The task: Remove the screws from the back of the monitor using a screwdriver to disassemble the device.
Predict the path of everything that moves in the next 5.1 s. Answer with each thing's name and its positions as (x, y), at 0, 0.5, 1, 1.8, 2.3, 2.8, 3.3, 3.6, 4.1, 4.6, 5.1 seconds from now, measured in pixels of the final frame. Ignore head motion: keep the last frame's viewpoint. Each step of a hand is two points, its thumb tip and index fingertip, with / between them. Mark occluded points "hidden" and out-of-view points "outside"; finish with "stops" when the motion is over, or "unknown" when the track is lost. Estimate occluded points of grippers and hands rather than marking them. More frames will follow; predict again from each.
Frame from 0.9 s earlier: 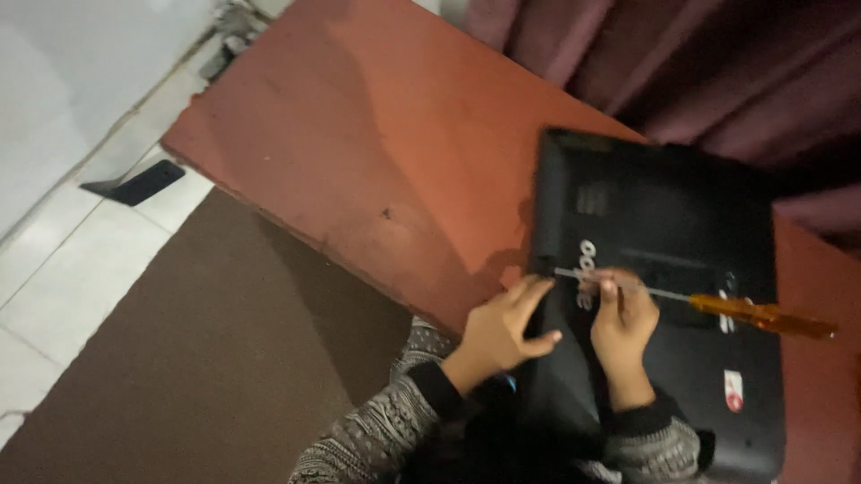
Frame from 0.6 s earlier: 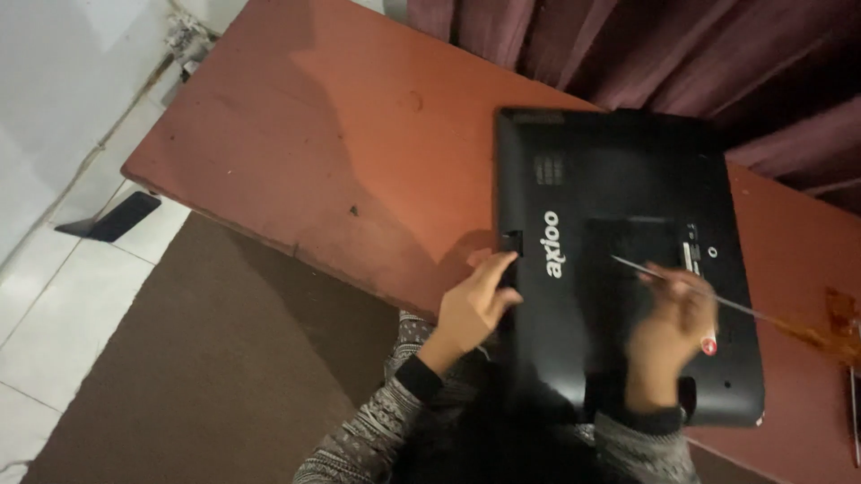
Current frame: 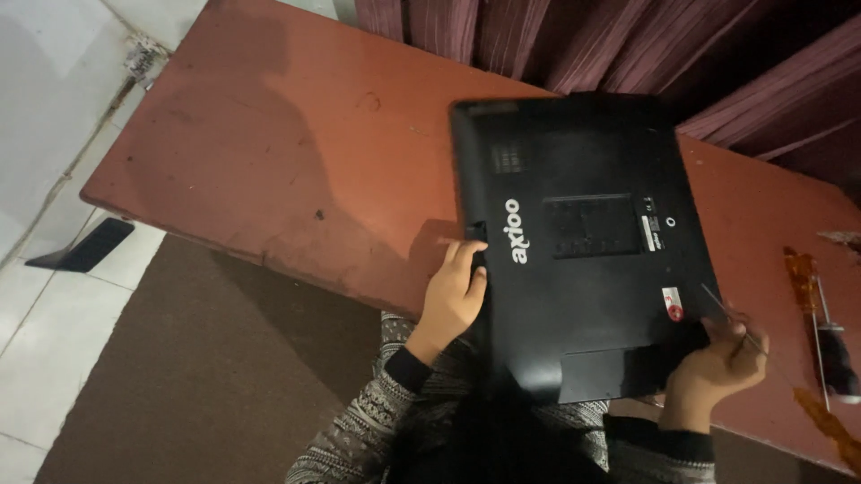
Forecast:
black Axioo monitor: (587, 249) (561, 254) (576, 241) (582, 256) stops
orange-handled screwdriver: (796, 390) (787, 253) (666, 232) (464, 321) (436, 315) (416, 336) (438, 295) (437, 299) (438, 324) (422, 335) (414, 342)
left hand: (481, 270)/(484, 249) (516, 365)/(513, 339) (565, 417)/(591, 377) (372, 332)/(386, 325) (425, 326)/(439, 274) (454, 320)/(417, 297) (447, 332)/(415, 271) (434, 314)/(426, 273) (463, 322)/(439, 316) (435, 329)/(419, 319) (439, 332)/(414, 337)
right hand: (735, 332)/(729, 320) (746, 228)/(721, 227) (588, 236)/(571, 239) (436, 328)/(425, 334) (436, 339)/(419, 324) (435, 341)/(419, 322) (419, 330)/(411, 326) (421, 321)/(420, 329) (433, 346)/(431, 321) (421, 334)/(416, 325) (423, 334)/(410, 330)

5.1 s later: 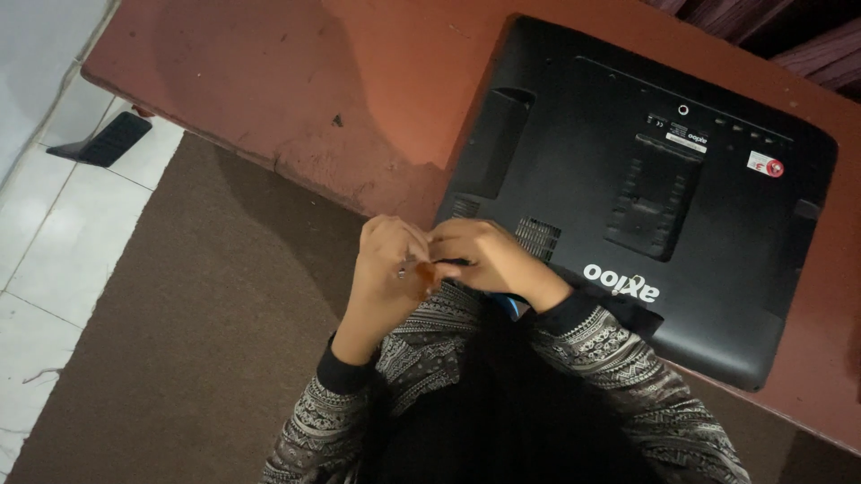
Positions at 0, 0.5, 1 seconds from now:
orange-handled screwdriver: (426, 272) (437, 245) (463, 195)
left hand: (455, 263)/(427, 265) (435, 252)/(425, 255) (395, 251)/(399, 250)
right hand: (437, 265)/(424, 259) (441, 262)/(432, 263) (428, 246)/(434, 254)

